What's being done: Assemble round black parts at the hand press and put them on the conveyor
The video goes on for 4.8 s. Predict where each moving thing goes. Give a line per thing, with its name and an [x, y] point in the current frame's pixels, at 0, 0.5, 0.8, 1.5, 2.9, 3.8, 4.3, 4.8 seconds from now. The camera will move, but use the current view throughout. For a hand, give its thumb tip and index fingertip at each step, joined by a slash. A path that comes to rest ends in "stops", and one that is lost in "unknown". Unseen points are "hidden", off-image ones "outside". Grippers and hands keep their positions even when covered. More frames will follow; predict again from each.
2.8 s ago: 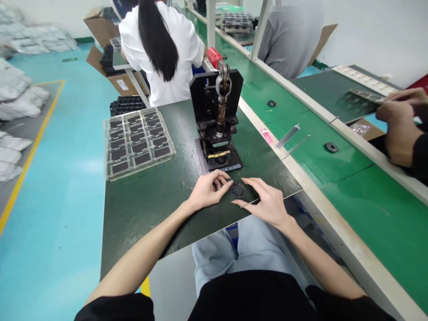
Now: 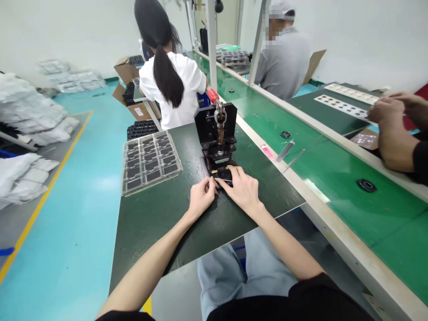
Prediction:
round black part: [225, 175] [236, 181] [305, 210] [331, 147] hidden hidden hidden hidden
round black part: [286, 135] [286, 135] [286, 135] [305, 141] [231, 203] stops
thin metal tool: [224, 180] [237, 186] hidden hidden [240, 156] [243, 159] [233, 167] [230, 168]
left hand: [214, 178]/[216, 189] [213, 178]/[215, 189] [212, 179]/[214, 189] [213, 180]/[215, 190] [242, 211]/[238, 189] [245, 214]/[239, 197] stops
right hand: [218, 178]/[227, 170] [232, 183]/[234, 173] [302, 210]/[305, 201] [292, 143]/[298, 139] [249, 162]/[243, 159] [243, 160]/[248, 160] [232, 167]/[237, 168] [229, 167]/[231, 172]

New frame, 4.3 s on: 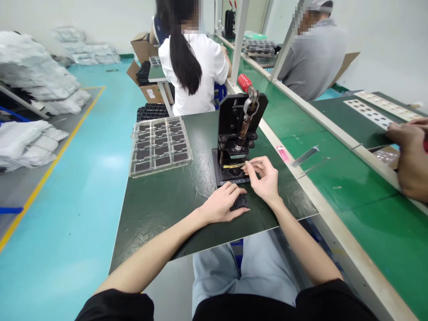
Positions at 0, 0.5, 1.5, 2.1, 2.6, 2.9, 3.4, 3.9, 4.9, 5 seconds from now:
thin metal tool: [246, 164] [242, 164] [256, 185] [261, 185] [255, 186] [247, 192] [259, 181] [248, 191] [267, 176] [270, 187]
right hand: [245, 163]/[249, 165] [241, 163]/[242, 168] [249, 192]/[251, 199] [252, 191]/[254, 197] [249, 193]/[251, 200] [246, 195]/[245, 202] [250, 191]/[253, 195] [248, 193]/[250, 199] [270, 197]/[268, 185] [275, 196]/[266, 190]

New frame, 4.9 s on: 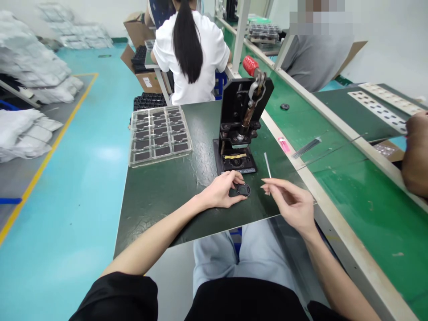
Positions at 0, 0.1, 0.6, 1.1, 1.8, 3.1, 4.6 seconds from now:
round black part: [243, 190] [243, 189] [243, 189] [242, 190] [239, 190] [245, 192] [236, 161]
press lever with red handle: [251, 65] [251, 65] [251, 65] [251, 65] [251, 65] [251, 65] [259, 51]
thin metal tool: [267, 167] [270, 177] [274, 182] [262, 176] [246, 178] [262, 194] [294, 24]
left hand: [246, 199]/[242, 183] [247, 200]/[243, 181] [246, 199]/[243, 183] [247, 200]/[243, 180] [246, 199]/[241, 181] [247, 199]/[243, 177] [234, 172]/[221, 160]
right hand: [270, 187]/[268, 175] [275, 186]/[266, 180] [272, 184]/[268, 185] [253, 179]/[251, 184] [245, 180]/[243, 188] [248, 199]/[245, 183] [256, 32]/[263, 65]

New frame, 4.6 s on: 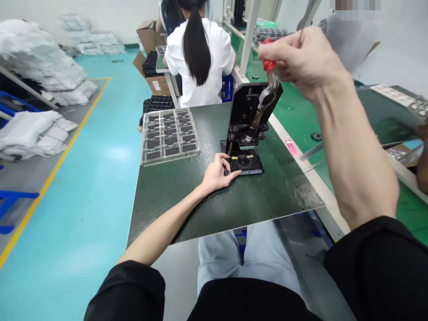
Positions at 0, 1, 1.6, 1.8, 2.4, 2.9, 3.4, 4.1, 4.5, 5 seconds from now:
round black part: [243, 161] [243, 161] [237, 159] [240, 162] [356, 168] hidden hidden hidden hidden hidden
round black part: [316, 136] [316, 136] [316, 136] [316, 136] [316, 136] [316, 136] [316, 136] [265, 192] [248, 194] [247, 194]
press lever with red handle: [268, 57] [261, 72] stops
thin metal tool: [302, 31] [283, 55] [238, 152] [239, 157] [354, 164] [346, 160] [350, 157] [261, 189] [283, 151] [250, 156]
left hand: [240, 173]/[228, 161] [237, 171]/[225, 161] [231, 170]/[223, 159] [231, 169]/[223, 159] [232, 170]/[223, 160] [232, 171]/[226, 162] [232, 170]/[226, 162] [244, 188]/[245, 184] [249, 192]/[248, 187] [255, 204]/[250, 187]
right hand: [265, 39]/[272, 70] [264, 40]/[265, 79] [230, 155]/[242, 154] [239, 158]/[241, 162] [348, 167]/[350, 167] [344, 162]/[339, 159] [341, 160]/[339, 162] [258, 196]/[260, 197] [279, 148]/[265, 149] [249, 152]/[245, 160]

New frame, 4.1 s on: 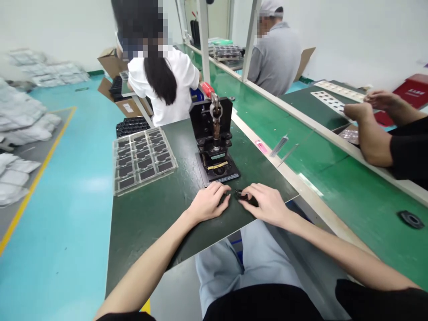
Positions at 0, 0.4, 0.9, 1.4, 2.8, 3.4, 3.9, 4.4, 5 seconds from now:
round black part: [245, 196] [224, 204] [222, 203] [224, 200] [224, 199] [229, 199] stops
thin metal tool: [243, 193] [251, 154] [226, 164] [251, 184] [235, 187] [281, 177] [242, 185] [242, 186] [234, 184]
left hand: [227, 196]/[228, 192] [233, 199]/[232, 194] [241, 209]/[234, 193] stops
right hand: [242, 200]/[245, 201] [246, 153]/[237, 155] [223, 160]/[222, 168] [248, 184]/[244, 192] [230, 192]/[230, 198] [261, 174]/[253, 172] [250, 187]/[239, 179] [247, 187]/[238, 183] [234, 190]/[231, 191]

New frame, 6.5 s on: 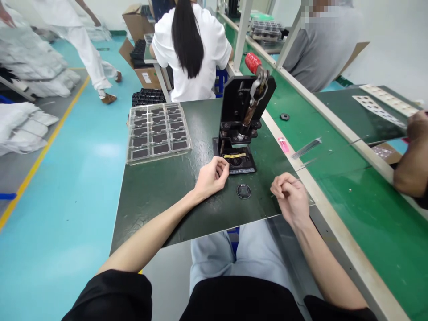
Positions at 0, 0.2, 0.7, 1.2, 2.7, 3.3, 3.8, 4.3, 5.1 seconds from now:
round black part: [243, 191] [243, 191] [244, 193] [236, 159] [238, 160] [237, 160] [237, 160] [237, 160] [235, 156]
press lever with red handle: [253, 62] [253, 62] [253, 62] [253, 62] [253, 62] [252, 63] [263, 125] [261, 59] [245, 60]
thin metal tool: [280, 188] [273, 194] hidden hidden hidden [279, 47] hidden hidden hidden
left hand: [229, 167]/[227, 168] [227, 167]/[226, 168] [228, 170]/[228, 170] [227, 169]/[227, 168] [223, 167]/[225, 162] [228, 169]/[223, 158] [228, 169]/[222, 158] [228, 170]/[222, 159] [224, 167]/[217, 157]
right hand: [277, 188]/[281, 189] [267, 190]/[257, 192] [247, 200]/[238, 187] [243, 164]/[242, 154] [235, 165]/[234, 155] [261, 35]/[271, 62] [249, 131]/[248, 129] [243, 39]/[272, 67] [226, 158]/[238, 157]

